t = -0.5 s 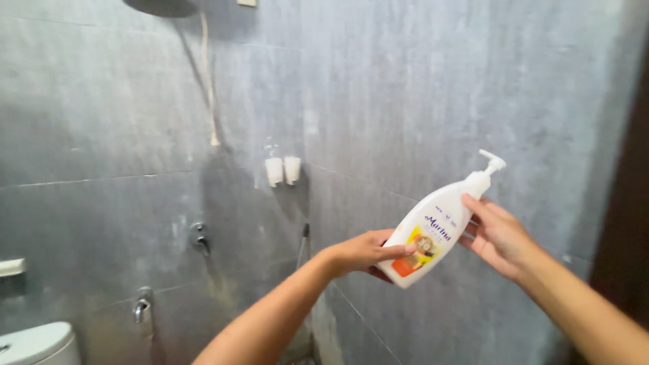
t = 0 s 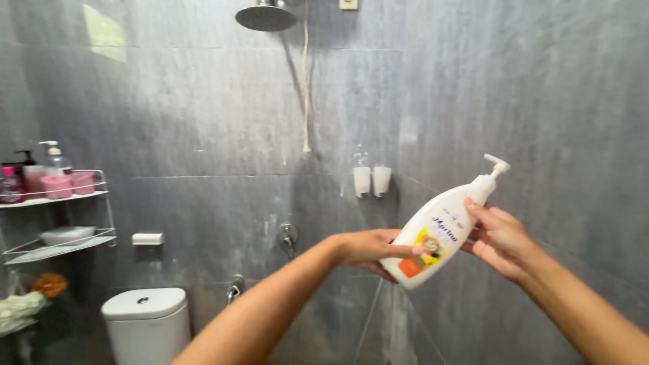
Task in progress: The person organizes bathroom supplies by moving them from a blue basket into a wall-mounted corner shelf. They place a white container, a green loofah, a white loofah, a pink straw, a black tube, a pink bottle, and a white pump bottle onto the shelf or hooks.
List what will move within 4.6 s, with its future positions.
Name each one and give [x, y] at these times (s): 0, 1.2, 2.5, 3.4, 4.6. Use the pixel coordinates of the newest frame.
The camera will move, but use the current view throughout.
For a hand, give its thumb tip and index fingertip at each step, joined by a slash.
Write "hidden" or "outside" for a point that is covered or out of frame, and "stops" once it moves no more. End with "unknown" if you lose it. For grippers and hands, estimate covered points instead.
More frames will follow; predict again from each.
white Marina pump bottle: [441, 232] [196, 219] [369, 305] [381, 193] [386, 211]
left hand: [421, 251]/[423, 247] [179, 231]/[180, 229] [344, 332]/[346, 315] [366, 217]/[371, 206] [364, 190]/[363, 176]
right hand: [470, 201]/[456, 203] [216, 203]/[210, 207] [407, 280]/[392, 276] [396, 172]/[392, 167] [389, 188]/[392, 184]

